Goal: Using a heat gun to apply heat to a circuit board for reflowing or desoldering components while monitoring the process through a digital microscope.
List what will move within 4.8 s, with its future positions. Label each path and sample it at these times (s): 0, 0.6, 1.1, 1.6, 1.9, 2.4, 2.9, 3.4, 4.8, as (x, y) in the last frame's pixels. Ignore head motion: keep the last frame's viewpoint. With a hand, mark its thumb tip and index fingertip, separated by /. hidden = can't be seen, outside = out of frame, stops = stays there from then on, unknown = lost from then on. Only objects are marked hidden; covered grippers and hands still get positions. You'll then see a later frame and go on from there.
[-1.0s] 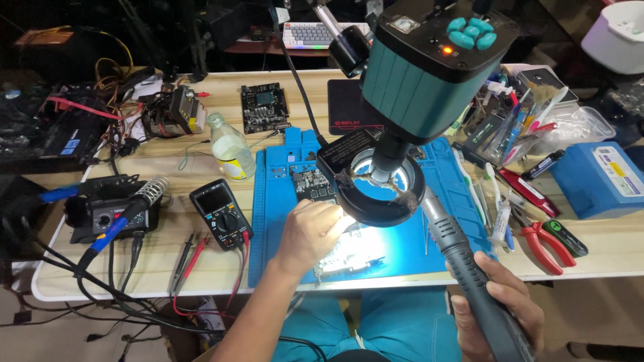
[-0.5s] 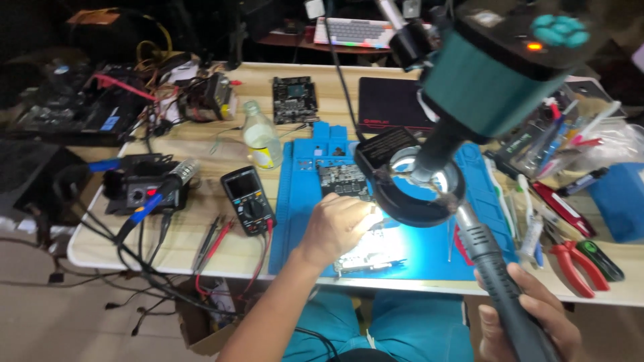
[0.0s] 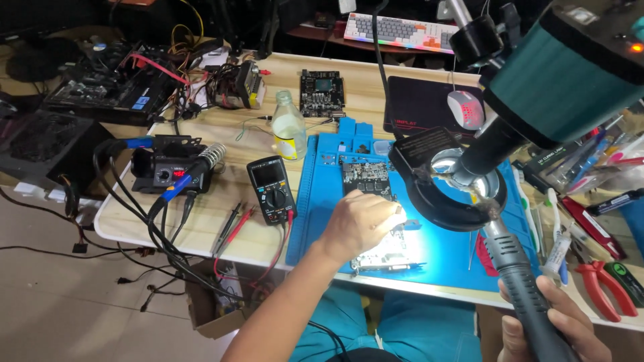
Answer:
black heat gun with metal nozzle: (520, 290) (519, 291) (520, 291) (522, 291) (521, 290) (523, 291) (526, 292) (530, 296) (554, 311)
left hand: (396, 212)/(379, 228) (395, 212)/(376, 229) (394, 212)/(375, 228) (395, 212)/(377, 229) (395, 211)/(375, 229) (393, 212)/(376, 229) (382, 212)/(382, 216) (336, 218)/(335, 209) (313, 217)/(334, 203)
right hand: (509, 315)/(552, 304) (508, 318)/(552, 307) (508, 317)/(555, 308) (507, 317)/(556, 308) (507, 317)/(556, 310) (508, 318)/(557, 309) (513, 324)/(558, 317) (518, 327)/(563, 322) (531, 344)/(591, 343)

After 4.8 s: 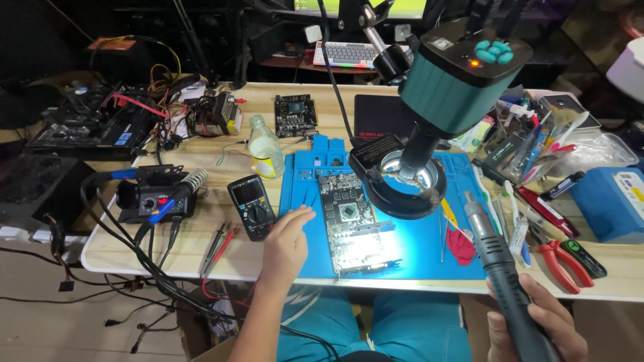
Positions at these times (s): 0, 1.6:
black heat gun with metal nozzle: (504, 282) (315, 298)
thin black tweezers: (306, 204) (301, 219)
left hand: (294, 227)/(312, 212) (279, 356)/(292, 341)
right hand: (490, 314)/(535, 303) outside

